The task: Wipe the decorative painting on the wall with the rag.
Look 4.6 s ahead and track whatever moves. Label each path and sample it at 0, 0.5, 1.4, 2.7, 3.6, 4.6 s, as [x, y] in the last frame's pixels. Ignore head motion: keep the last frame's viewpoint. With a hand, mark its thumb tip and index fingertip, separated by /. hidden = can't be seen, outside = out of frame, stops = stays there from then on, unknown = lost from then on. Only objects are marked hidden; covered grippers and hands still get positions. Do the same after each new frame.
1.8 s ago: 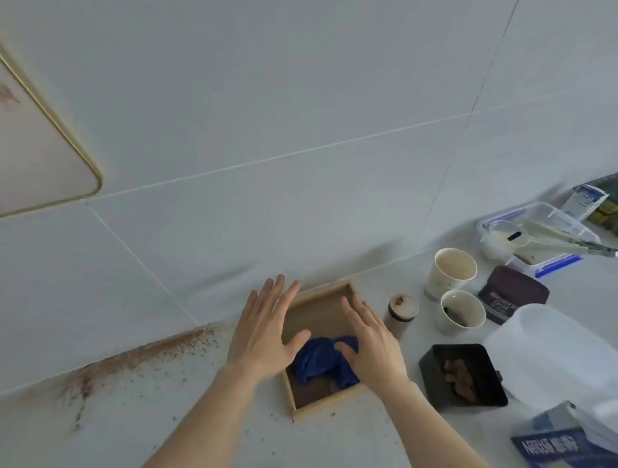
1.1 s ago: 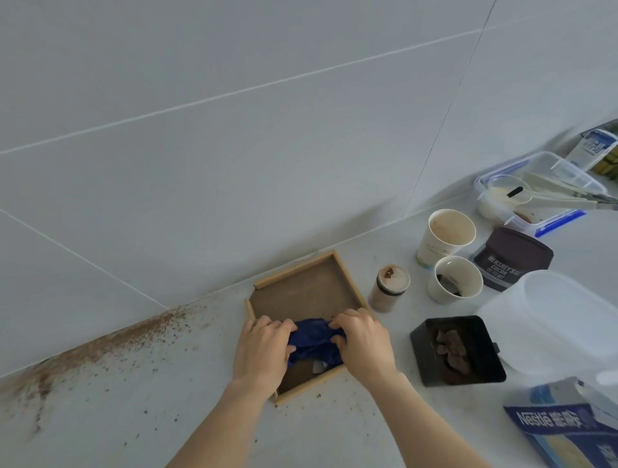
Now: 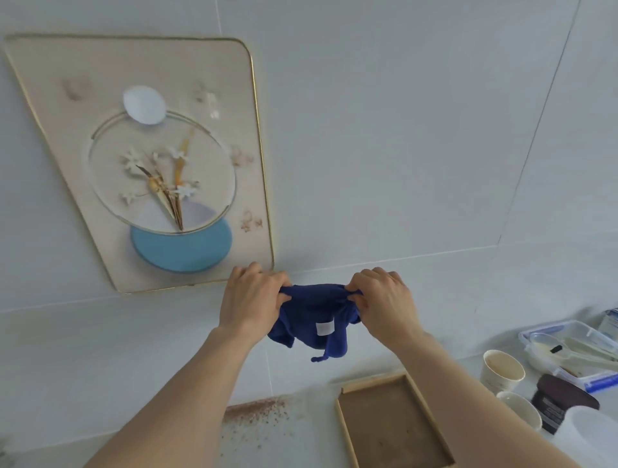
dark blue rag: [315, 317] [206, 282] [253, 292] [237, 228] [214, 163] [235, 190]
left hand: [284, 285]/[285, 287] [186, 242]/[189, 238] [211, 246]/[211, 221] [213, 196]/[201, 163] [207, 175]/[185, 134] [204, 178]/[187, 137]
right hand: [364, 296]/[355, 295] [277, 245]/[270, 244] [265, 255]/[283, 252] [270, 213]/[257, 194] [250, 154]/[235, 123] [264, 180]/[259, 164]

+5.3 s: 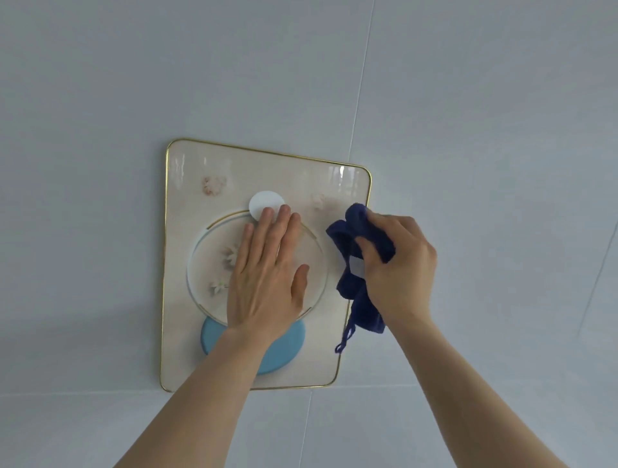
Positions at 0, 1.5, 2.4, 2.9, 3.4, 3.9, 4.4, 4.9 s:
dark blue rag: [359, 265] [329, 251] [227, 213] [244, 205] [250, 222] [264, 207] [288, 303] [318, 438]
left hand: [298, 262]/[287, 213] [298, 265]/[281, 209] [224, 241]/[161, 168] [223, 243]/[164, 171] [221, 244]/[163, 171] [223, 245]/[164, 172] [225, 250]/[164, 172] [286, 363]/[269, 319]
right hand: [369, 243]/[360, 216] [350, 232]/[337, 209] [242, 185]/[223, 161] [251, 172]/[240, 158] [257, 186]/[244, 173] [280, 176]/[263, 154] [299, 279]/[290, 260] [319, 376]/[323, 368]

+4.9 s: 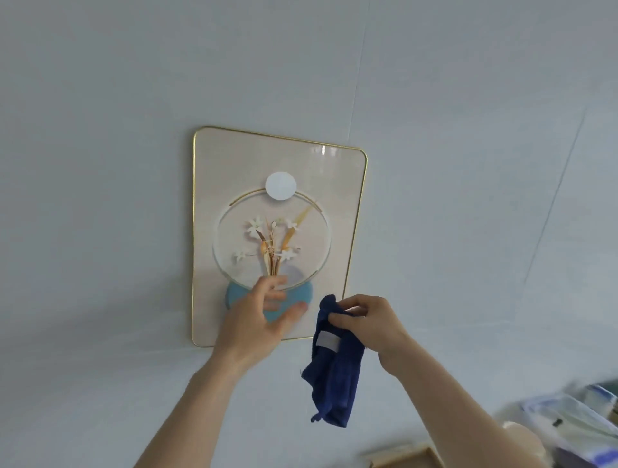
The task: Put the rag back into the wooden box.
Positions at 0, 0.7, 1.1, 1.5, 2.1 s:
dark blue rag: [334, 362] [421, 456] outside outside outside
left hand: [310, 304]/[289, 276] [400, 443]/[397, 430] outside outside outside/[388, 439]
right hand: [330, 318]/[333, 313] [454, 449]/[456, 438] outside/[457, 466] outside outside/[431, 467]

